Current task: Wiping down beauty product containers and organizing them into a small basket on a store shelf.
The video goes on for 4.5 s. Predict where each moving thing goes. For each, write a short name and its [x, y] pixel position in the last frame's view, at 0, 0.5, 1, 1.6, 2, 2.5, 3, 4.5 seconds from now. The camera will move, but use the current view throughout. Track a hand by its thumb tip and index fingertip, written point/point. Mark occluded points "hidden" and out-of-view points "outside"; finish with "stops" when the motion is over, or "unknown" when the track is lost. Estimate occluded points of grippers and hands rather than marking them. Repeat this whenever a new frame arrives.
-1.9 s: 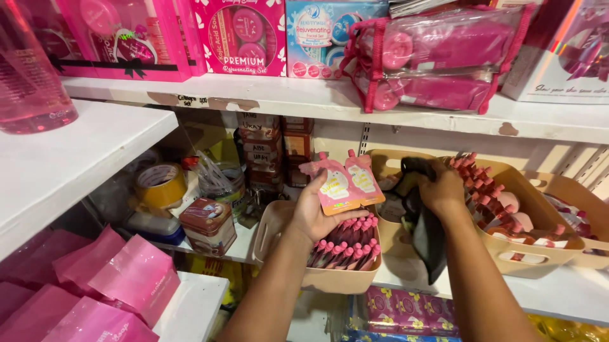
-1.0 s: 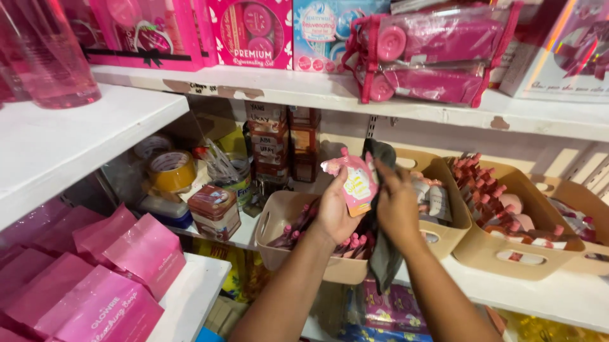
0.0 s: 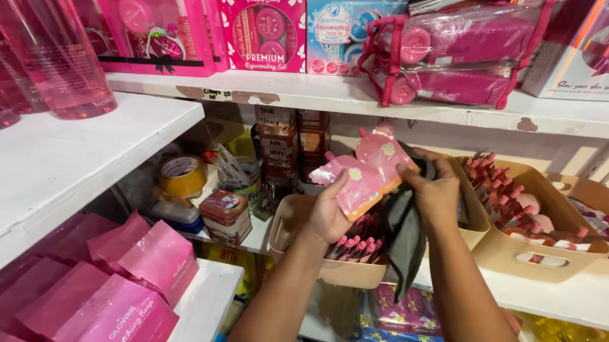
dark grey cleaning cloth: [407, 228] [403, 217] [425, 215] [445, 214] stops
pink twin spout pouch: [366, 173] [365, 174] [371, 163] [313, 181] [302, 204] [313, 229] [312, 224] hidden
left hand: [343, 170]/[367, 169] [358, 155]/[380, 152] [347, 148]/[371, 143] [308, 181]/[316, 186] [303, 208]/[307, 201] [311, 236]/[316, 230] [325, 217]/[313, 195] [357, 199]/[353, 203]
right hand: [402, 167]/[412, 154] [387, 169]/[381, 153] [417, 149]/[415, 137] [333, 180]/[332, 163] [318, 178]/[318, 177] [322, 210]/[319, 206] [354, 182]/[351, 173] [357, 180]/[359, 179]

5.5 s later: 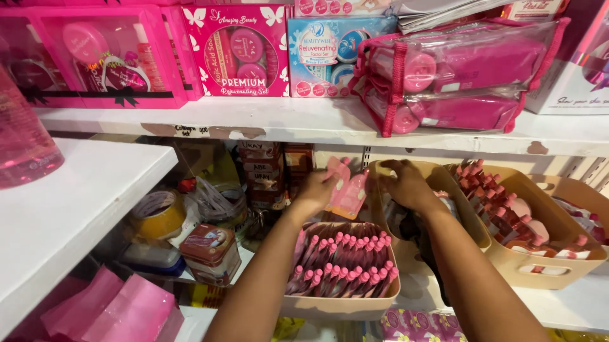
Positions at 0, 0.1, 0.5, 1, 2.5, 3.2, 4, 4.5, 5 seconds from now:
dark grey cleaning cloth: [422, 233] [421, 235] [412, 229] [371, 212] [423, 238] [412, 242] [441, 232] stops
pink twin spout pouch: [345, 190] [337, 183] [341, 196] [336, 207] [351, 203] [360, 199] [273, 198] [290, 244] [300, 247]
left hand: [338, 175]/[338, 174] [331, 171]/[334, 173] [320, 183]/[347, 180] [332, 188]/[356, 180] [337, 194]/[366, 192] [340, 185]/[368, 179] [262, 205]/[268, 198] [288, 249]/[288, 244] [298, 258]/[295, 244]
right hand: [377, 175]/[376, 170] [391, 197]/[401, 172] [407, 185]/[403, 157] [361, 217]/[347, 185] [420, 175]/[428, 158] [392, 202]/[380, 171] [353, 213]/[350, 174] [302, 236]/[295, 194] [314, 232]/[312, 230]

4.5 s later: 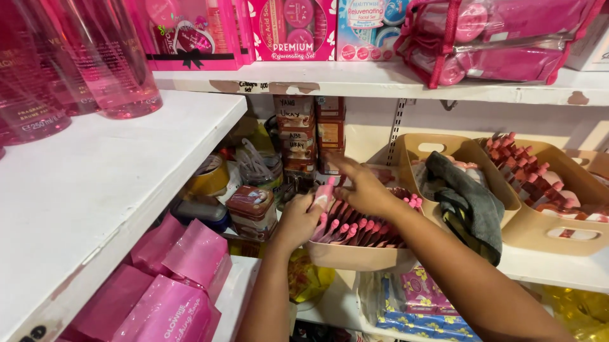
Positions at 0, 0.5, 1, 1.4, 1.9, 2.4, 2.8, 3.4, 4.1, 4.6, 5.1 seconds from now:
dark grey cleaning cloth: [466, 204] [466, 204] [466, 204] [466, 204] [466, 204] [466, 204] [466, 204] [466, 204] [466, 204] [437, 204] [389, 167]
pink twin spout pouch: [323, 199] [331, 203] [336, 216] hidden hidden hidden hidden hidden hidden hidden hidden
pink twin spout pouch: [383, 176] [383, 176] [383, 176] [383, 176] [383, 176] [383, 176] [383, 176] [367, 169] [362, 151] [355, 146] [373, 168]
left hand: [322, 202]/[320, 199] [330, 211]/[327, 200] [340, 220]/[328, 208] [350, 204]/[325, 185] [391, 186]/[384, 180] [387, 194]/[374, 203] [384, 193]/[373, 197] [357, 185]/[348, 175] [362, 176]/[339, 144] [352, 150]/[355, 147] [369, 153]/[388, 149]
right hand: [336, 189]/[331, 150] [344, 191]/[343, 189] [342, 211]/[330, 203] [356, 196]/[335, 181] [386, 180]/[382, 175] [380, 182]/[375, 175] [373, 182]/[367, 174] [369, 190]/[380, 184] [364, 154]/[367, 153] [413, 159]/[423, 132] [395, 170]/[389, 140]

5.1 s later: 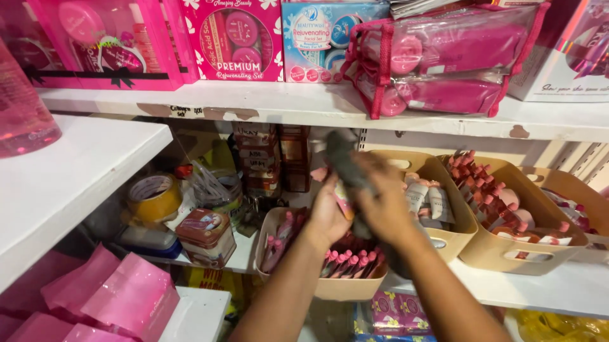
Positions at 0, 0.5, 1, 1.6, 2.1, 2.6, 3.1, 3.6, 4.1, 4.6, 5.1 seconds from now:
dark grey cleaning cloth: [357, 185] [382, 221] [382, 229] [401, 237] [413, 228] [391, 216] [415, 223] [415, 229] [430, 235] stops
pink twin spout pouch: [335, 190] [368, 175] [353, 179] [366, 175] [343, 197] [348, 196] [352, 189] [346, 190] [321, 215] [339, 208] [315, 225]
left hand: [337, 168]/[358, 163] [324, 178]/[350, 172] [315, 170]/[350, 167] [327, 181]/[324, 165] [325, 176]/[354, 173] [324, 174]/[354, 166] [312, 171]/[350, 161] [317, 175]/[342, 168] [311, 194]/[324, 191] [281, 202]/[282, 219] [283, 209]/[297, 216]
right hand: [362, 190]/[355, 157] [333, 209]/[323, 181] [328, 227]/[339, 180] [392, 179]/[398, 153] [413, 160]/[419, 144] [372, 185]/[367, 165] [392, 172]/[384, 158] [389, 182]/[393, 172] [336, 209]/[327, 169] [344, 193]/[349, 192] [335, 200]/[336, 184]

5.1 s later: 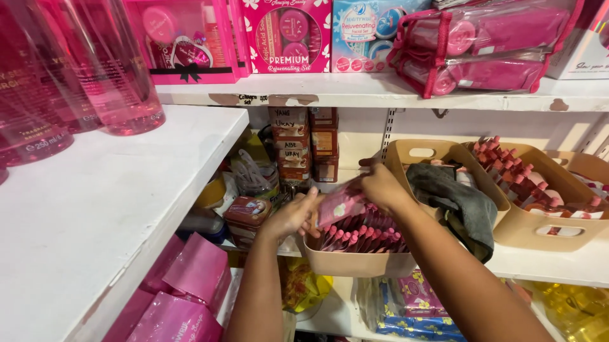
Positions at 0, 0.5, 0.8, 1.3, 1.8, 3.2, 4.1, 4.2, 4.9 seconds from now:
small beige basket of pink pouches: [360, 237] [360, 237] [360, 237] [360, 237] [355, 228] [352, 218] stops
pink twin spout pouch: [343, 202] [334, 218] [327, 217] [323, 216] hidden hidden hidden hidden hidden
left hand: [312, 188]/[323, 197] [322, 218]/[320, 216] [322, 194]/[323, 205] [323, 189]/[322, 196] [368, 223]/[346, 199] [316, 183]/[319, 189] [359, 203]/[360, 195] [350, 202]/[353, 196] [362, 209]/[357, 214]
right hand: [359, 180]/[359, 167] [345, 189]/[339, 185] [330, 191]/[335, 187] [318, 223]/[315, 216] [359, 193]/[368, 176] [357, 206]/[382, 185] [368, 207]/[366, 199] [367, 209]/[366, 205] [365, 223]/[365, 218]

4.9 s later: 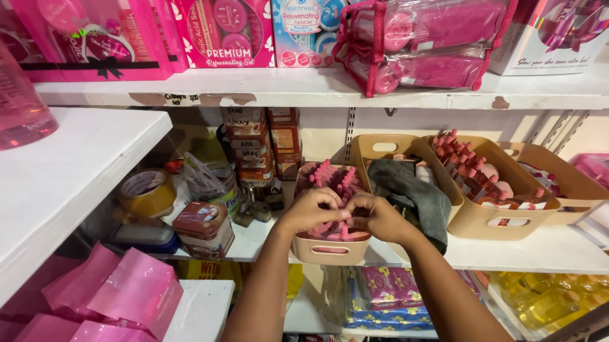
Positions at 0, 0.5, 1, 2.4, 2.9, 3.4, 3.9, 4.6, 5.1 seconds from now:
pink twin spout pouch: [338, 229] [339, 225] [335, 223] [335, 194] [341, 204] [346, 204] [343, 209] [335, 229] [336, 230]
left hand: [344, 208]/[339, 214] [342, 218]/[339, 212] [338, 199]/[336, 194] [306, 200]/[313, 181] [318, 222]/[320, 201] [317, 228]/[318, 200] [311, 187]/[318, 186] [324, 215]/[324, 206] [326, 221]/[321, 215]
right hand: [348, 223]/[347, 217] [359, 203]/[350, 206] [354, 214]/[347, 208] [366, 189]/[364, 173] [374, 186]/[373, 183] [378, 185]/[378, 188] [372, 192]/[371, 191] [360, 230]/[355, 214] [351, 224]/[354, 220]

